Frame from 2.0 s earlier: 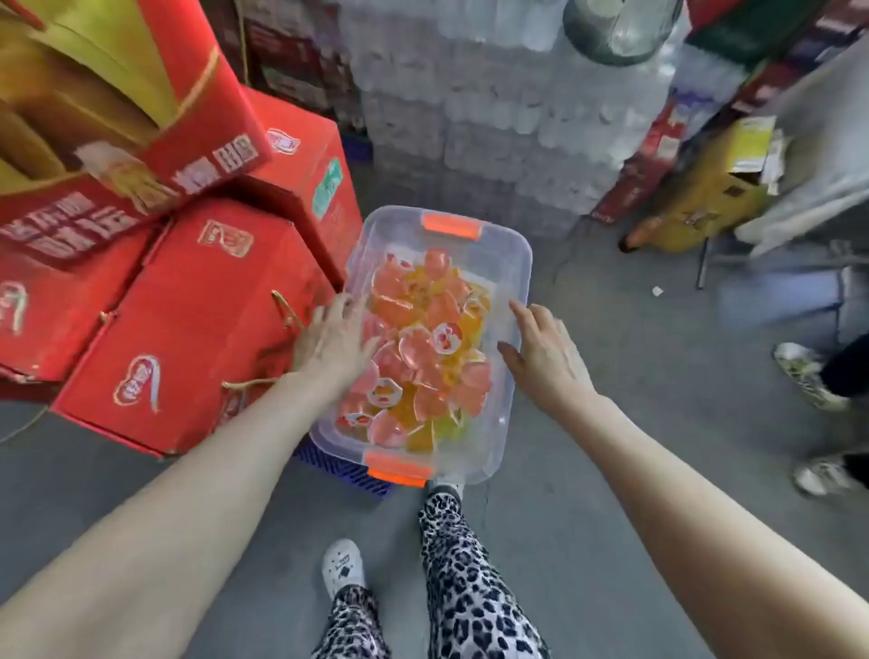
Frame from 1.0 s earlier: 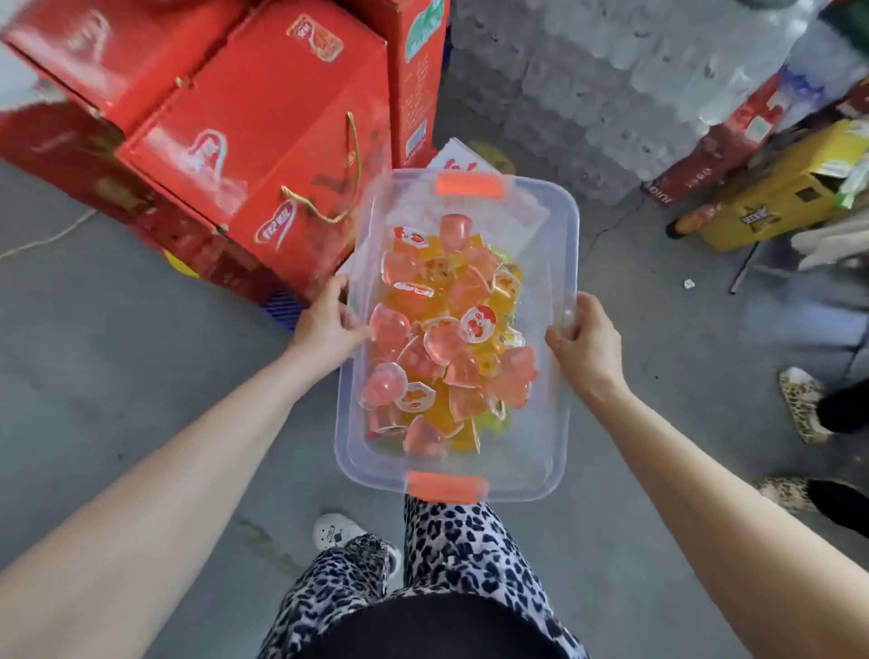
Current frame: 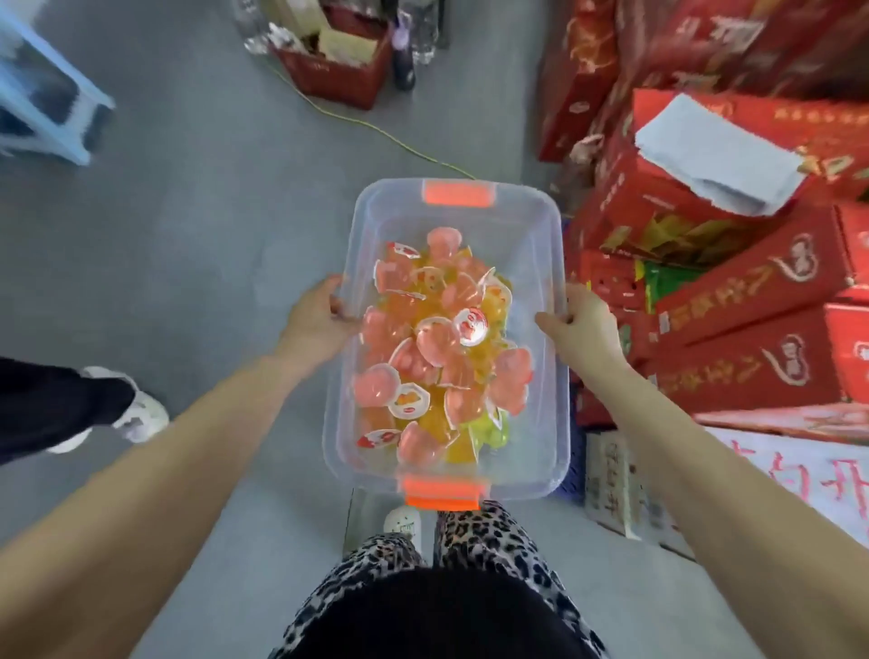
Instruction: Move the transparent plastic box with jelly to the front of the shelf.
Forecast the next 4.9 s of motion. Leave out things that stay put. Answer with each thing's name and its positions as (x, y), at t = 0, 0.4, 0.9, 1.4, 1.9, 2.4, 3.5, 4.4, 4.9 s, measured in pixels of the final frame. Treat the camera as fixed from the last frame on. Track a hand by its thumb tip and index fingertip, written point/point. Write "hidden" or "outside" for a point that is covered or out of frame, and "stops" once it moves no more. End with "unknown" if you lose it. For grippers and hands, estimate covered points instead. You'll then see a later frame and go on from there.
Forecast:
transparent plastic box with orange latches: (449, 340) (352, 177) (192, 2) outside outside outside outside outside outside
left hand: (368, 319)/(350, 283) (271, 175)/(250, 164) outside outside outside outside outside outside outside
right hand: (541, 315)/(552, 302) (409, 121)/(416, 106) outside outside outside outside outside outside outside

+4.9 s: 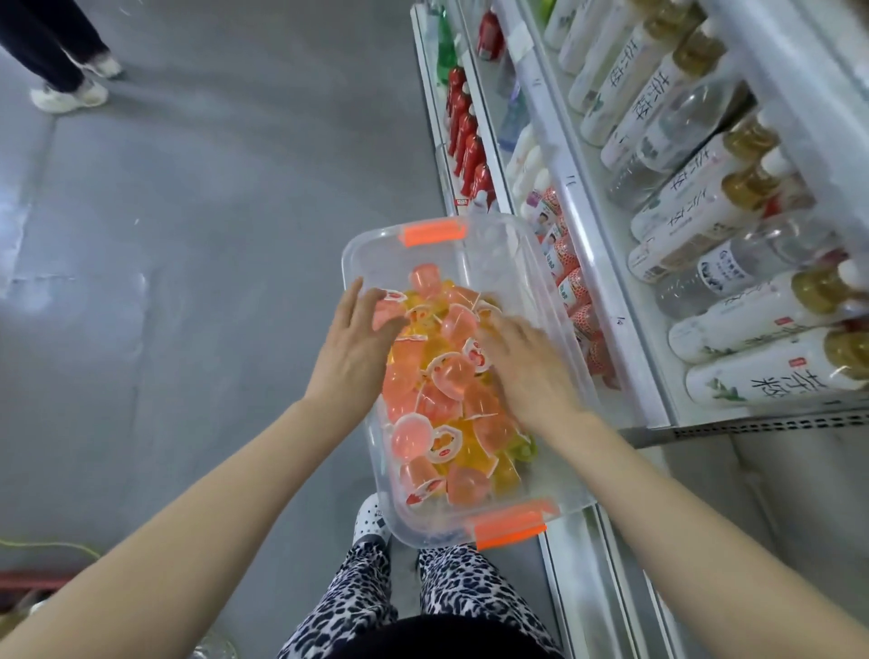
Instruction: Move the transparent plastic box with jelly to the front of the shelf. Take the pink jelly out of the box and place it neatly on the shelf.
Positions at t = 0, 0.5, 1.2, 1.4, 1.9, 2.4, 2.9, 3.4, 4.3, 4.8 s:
pink jelly cup: hidden hidden (666, 438) (843, 547) outside outside outside outside stops
pink jelly cup: hidden hidden (489, 367) (585, 418) outside outside outside outside outside outside
left hand: (377, 354)/(400, 315) (391, 376)/(393, 367) (496, 406)/(501, 357) (604, 460)/(601, 408) outside outside outside outside outside (672, 459)/(728, 407)
right hand: (510, 373)/(477, 327) (491, 400)/(468, 360) (623, 447)/(687, 408) (777, 540)/(865, 507) outside outside outside outside outside (833, 602)/outside

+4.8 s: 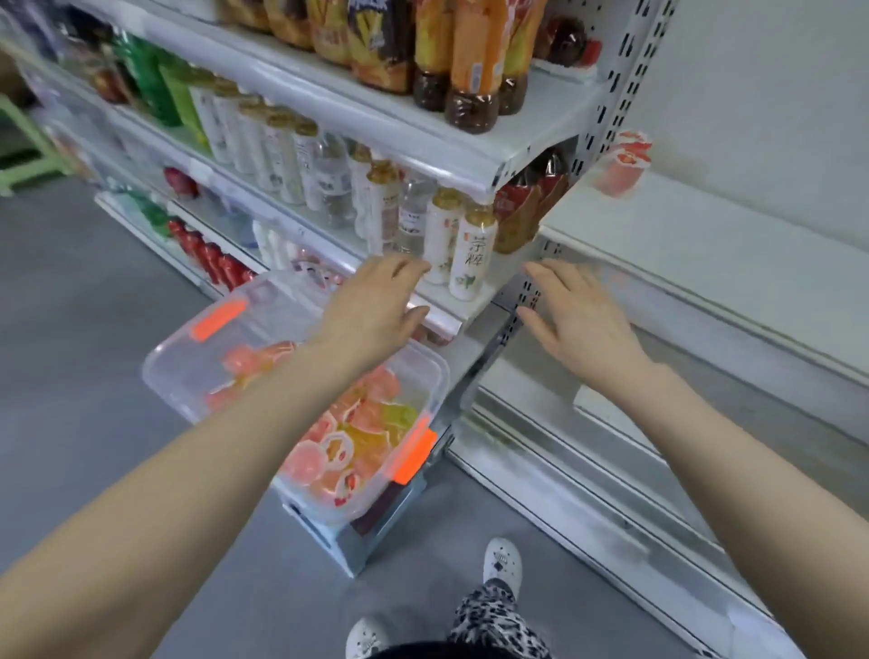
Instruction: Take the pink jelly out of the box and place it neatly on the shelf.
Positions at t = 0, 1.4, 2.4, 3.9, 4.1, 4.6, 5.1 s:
pink jelly cup: hidden (372, 375) (458, 362) (614, 173) stops
pink jelly cup: hidden hidden (358, 354) (595, 200) (602, 197) (606, 194) (598, 198)
left hand: (422, 308)/(423, 264) (299, 389)/(297, 357) (369, 372)/(357, 330) (614, 210)/(598, 174) (619, 208)/(601, 172) (615, 206)/(601, 164) (530, 252)/(533, 204)
right hand: (524, 310)/(531, 270) (367, 395)/(366, 359) (449, 383)/(450, 340) (619, 187)/(627, 171) (626, 196)/(630, 170) (670, 195)/(670, 154) (629, 248)/(638, 202)

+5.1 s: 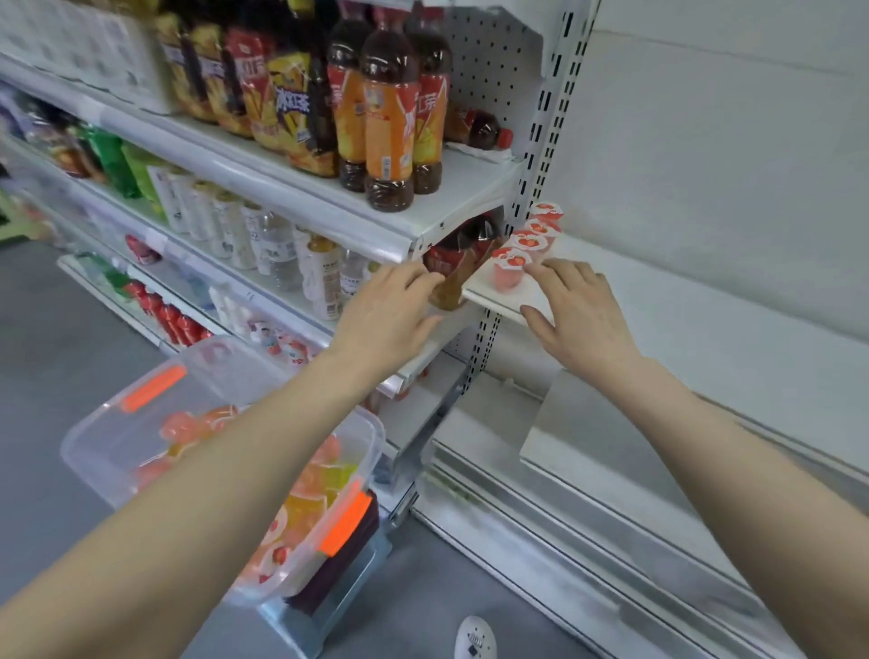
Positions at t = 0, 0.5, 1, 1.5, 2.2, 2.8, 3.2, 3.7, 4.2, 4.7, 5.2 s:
pink jelly cup: hidden hidden hidden (310, 445) (333, 429) (572, 312) (652, 258) (604, 239) (595, 226) stops
pink jelly cup: hidden hidden hidden hidden (252, 451) (448, 361) (569, 287) (572, 267) (580, 255) stops
left hand: (436, 319)/(436, 276) (218, 480)/(220, 453) (174, 505)/(180, 500) (248, 491)/(252, 460) (251, 471)/(248, 427) (464, 381)/(453, 339) (586, 299)/(580, 258) (593, 267)/(580, 239) (598, 254)/(583, 233) (593, 254)/(582, 230) (574, 248)/(569, 213)
right hand: (528, 311)/(533, 271) (332, 493)/(329, 454) (247, 550)/(214, 520) (315, 467)/(304, 425) (314, 444)/(326, 407) (545, 326)/(567, 300) (632, 267)/(646, 248) (593, 249)/(601, 234) (585, 238)/(592, 223) (619, 235)/(616, 213) (618, 240)/(615, 212)

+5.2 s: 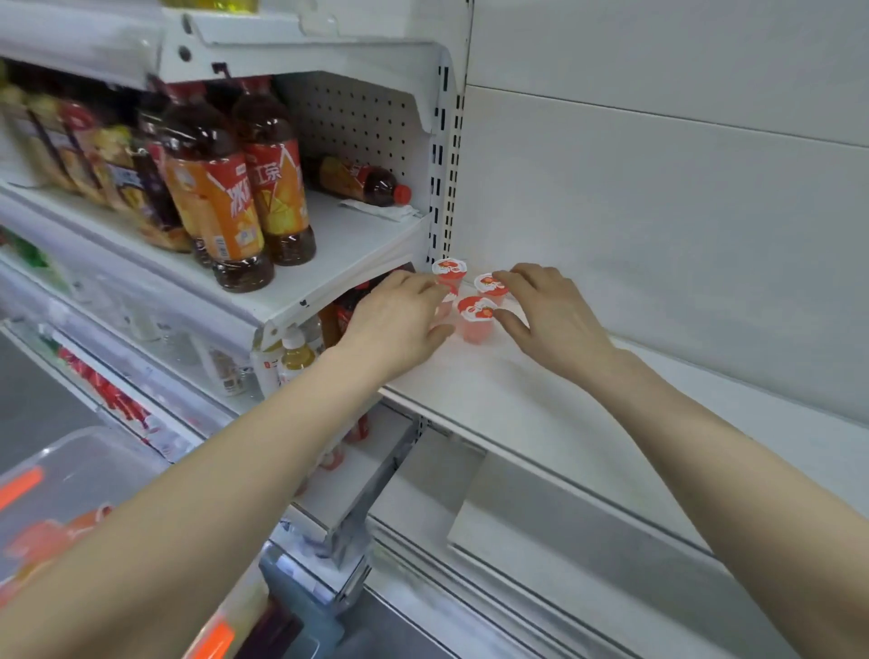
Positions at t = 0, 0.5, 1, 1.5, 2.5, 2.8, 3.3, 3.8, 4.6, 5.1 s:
pink jelly cup: hidden hidden hidden hidden (171, 558) (188, 547) (322, 493) (477, 359) (457, 330) (457, 331)
pink jelly cup: hidden hidden hidden hidden (64, 544) (48, 552) (205, 509) (382, 404) (434, 361) (435, 360)
left hand: (451, 324)/(447, 283) (197, 457)/(202, 409) outside (19, 645)/(34, 614) (70, 550)/(58, 527) (51, 574)/(30, 528) (209, 537)/(213, 474) (388, 430)/(385, 370) (443, 377)/(430, 333) (436, 384)/(426, 334)
right hand: (502, 311)/(500, 278) (305, 455)/(309, 410) (160, 613)/(146, 568) (187, 549)/(174, 532) (165, 578)/(169, 534) (157, 574)/(182, 523) (292, 519)/(319, 479) (459, 372)/(471, 348) (455, 349)/(462, 329) (464, 353)/(464, 329)

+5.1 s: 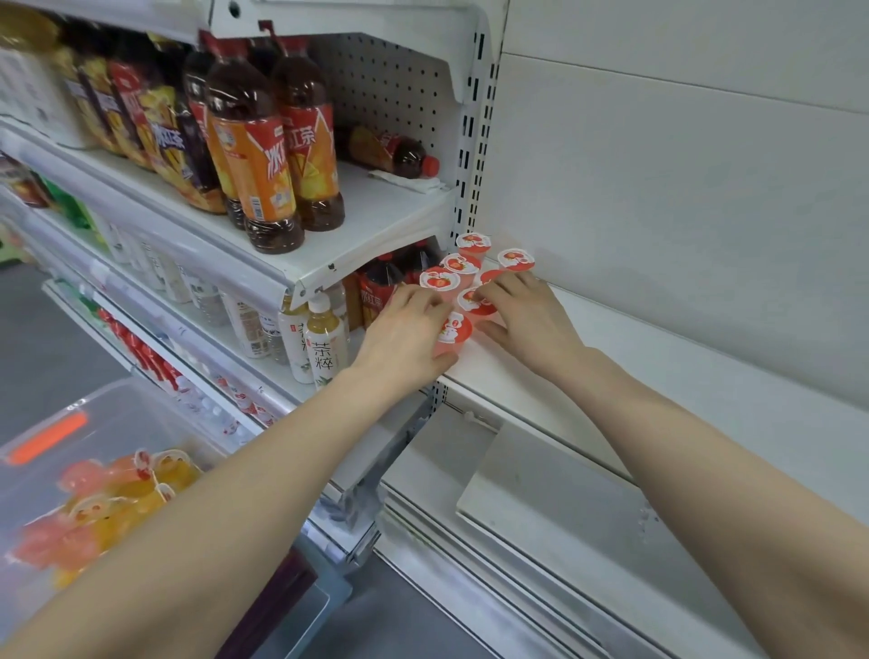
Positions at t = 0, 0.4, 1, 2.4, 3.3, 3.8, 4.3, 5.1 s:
pink jelly cup: hidden hidden hidden (201, 512) (201, 495) (379, 431) (580, 321) (557, 278)
pink jelly cup: hidden hidden hidden hidden (114, 495) (286, 449) (488, 337) (522, 304)
left hand: (453, 353)/(446, 305) (434, 337)/(432, 296) (157, 465)/(171, 428) (112, 483)/(127, 452) (118, 518)/(115, 475) (283, 475)/(295, 430) (497, 366)/(488, 316) (531, 315)/(514, 284)
right hand: (482, 325)/(483, 302) (490, 331)/(487, 296) (270, 476)/(284, 440) (191, 533)/(201, 491) (171, 516)/(211, 477) (358, 444)/(383, 414) (559, 331)/(581, 310) (544, 287)/(558, 274)

